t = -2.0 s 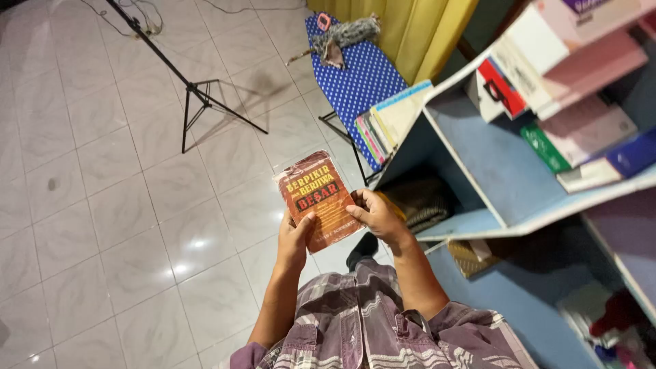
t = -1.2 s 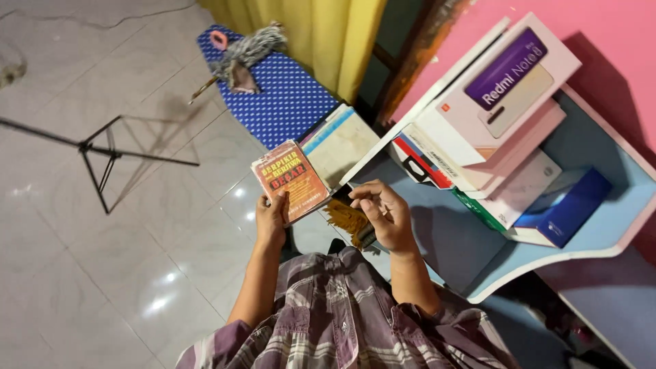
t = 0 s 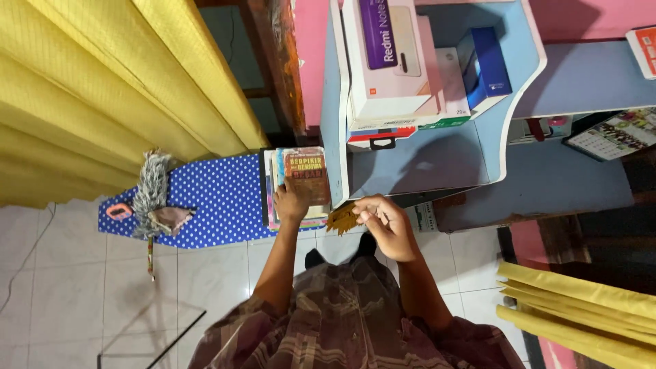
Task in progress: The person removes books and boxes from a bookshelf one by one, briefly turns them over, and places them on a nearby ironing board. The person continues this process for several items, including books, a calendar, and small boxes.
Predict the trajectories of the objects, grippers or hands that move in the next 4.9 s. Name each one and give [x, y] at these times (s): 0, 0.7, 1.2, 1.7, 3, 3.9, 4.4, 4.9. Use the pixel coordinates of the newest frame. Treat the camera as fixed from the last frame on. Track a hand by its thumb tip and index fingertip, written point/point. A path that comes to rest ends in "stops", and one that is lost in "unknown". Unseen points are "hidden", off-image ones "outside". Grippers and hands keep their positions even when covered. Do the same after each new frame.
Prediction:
spiral-bound desk calendar: [618, 134] [618, 134] [618, 134] [618, 134] [618, 134] [655, 187] [644, 230] [529, 285]
left hand: [305, 190]/[286, 178] [390, 194]/[386, 188] [610, 320]/[616, 285] outside outside outside outside [586, 341]/[566, 323]
right hand: [365, 214]/[358, 206] [453, 241]/[450, 231] outside/[652, 314] outside outside outside outside [646, 285]/[623, 273]

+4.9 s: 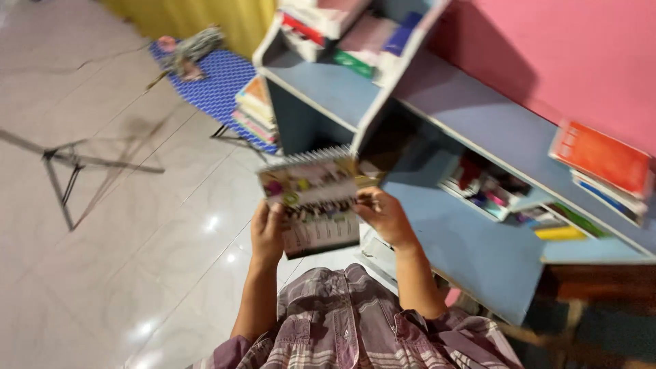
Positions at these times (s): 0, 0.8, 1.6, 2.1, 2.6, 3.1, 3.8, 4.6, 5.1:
spiral-bound desk calendar: [313, 203] [162, 175] [154, 88] [195, 74] [249, 90] [251, 83] [240, 76] [240, 76] hidden
left hand: [278, 206]/[283, 196] [137, 227]/[147, 224] [128, 106]/[137, 112] [159, 57]/[157, 66] [213, 87]/[217, 78] [214, 81]/[221, 69] [203, 58]/[212, 40] [289, 195]/[309, 182] [343, 283]/[370, 272]
right hand: [355, 208]/[355, 199] [188, 188]/[191, 185] [166, 82]/[177, 63] [160, 51]/[166, 35] [173, 46]/[187, 38] [181, 35]/[190, 24] [209, 69]/[210, 62] [317, 226]/[333, 218] [346, 315]/[381, 326]

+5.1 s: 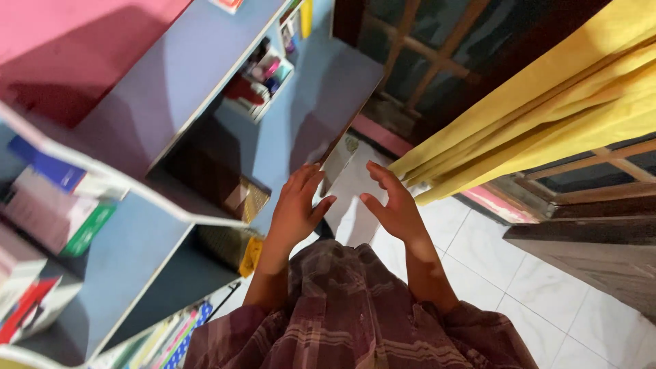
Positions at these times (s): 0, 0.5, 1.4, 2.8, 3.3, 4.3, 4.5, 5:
red paperback book: [228, 3] [228, 3] [266, 1] [352, 89] [321, 189] outside outside outside
left hand: [334, 198]/[323, 172] [327, 142]/[318, 115] [277, 122]/[254, 115] [354, 82]/[344, 81] [328, 197]/[310, 195] outside outside outside
right hand: [362, 196]/[370, 164] [353, 143]/[357, 116] [277, 50]/[273, 25] [370, 56]/[349, 48] [318, 148]/[302, 165] outside outside outside

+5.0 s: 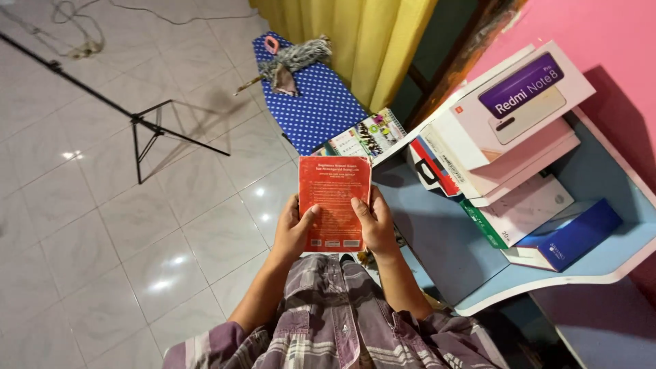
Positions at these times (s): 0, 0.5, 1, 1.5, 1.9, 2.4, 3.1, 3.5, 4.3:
red paperback book: [334, 204] [326, 123] [361, 133] [374, 139] [381, 142] [381, 142] [381, 142] hidden hidden
left hand: [316, 207]/[315, 194] [306, 102]/[308, 100] [350, 113]/[349, 106] [358, 137]/[362, 111] [366, 115]/[375, 107] [407, 248]/[407, 248] outside outside outside
right hand: [356, 198]/[351, 183] [356, 136]/[359, 129] [362, 115]/[366, 111] [372, 117]/[376, 114] [387, 139]/[395, 130] [432, 313]/[444, 310] outside outside outside

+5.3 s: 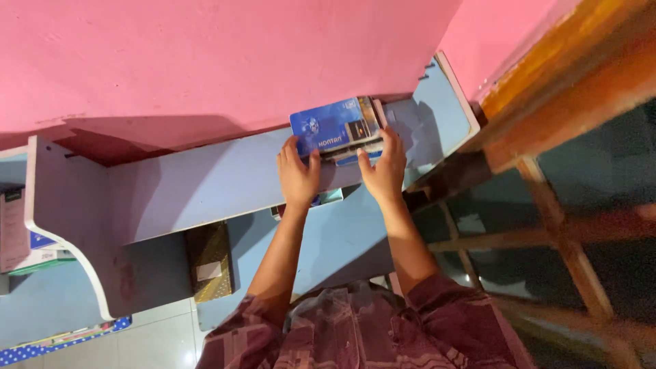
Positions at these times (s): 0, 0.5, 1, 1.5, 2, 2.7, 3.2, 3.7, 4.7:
blue Nota Kontan receipt book: [334, 126] [330, 123] [316, 130] [312, 135] [313, 138] [273, 233] [197, 360] outside outside
left hand: [315, 151]/[295, 135] [319, 152]/[297, 134] [284, 149]/[284, 141] [280, 155]/[284, 160] [277, 145]/[260, 135] [252, 275]/[238, 259] outside outside outside
right hand: [361, 151]/[380, 129] [356, 139]/[371, 114] [342, 148]/[353, 123] [337, 144]/[341, 125] [341, 143]/[343, 127] [307, 225]/[285, 213] outside/[158, 361] outside outside

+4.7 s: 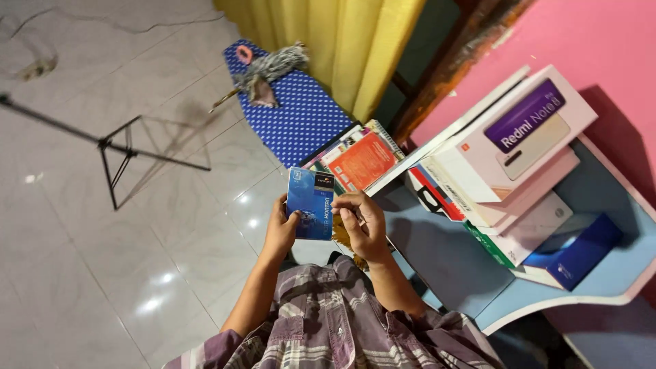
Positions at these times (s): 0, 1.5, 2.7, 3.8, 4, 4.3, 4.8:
blue Nota Kontan receipt book: [311, 204] [366, 167] [366, 167] hidden hidden hidden hidden
left hand: [298, 212]/[292, 193] [372, 162]/[379, 154] outside outside outside outside outside
right hand: [343, 210]/[336, 203] [397, 198]/[393, 192] outside outside outside outside outside

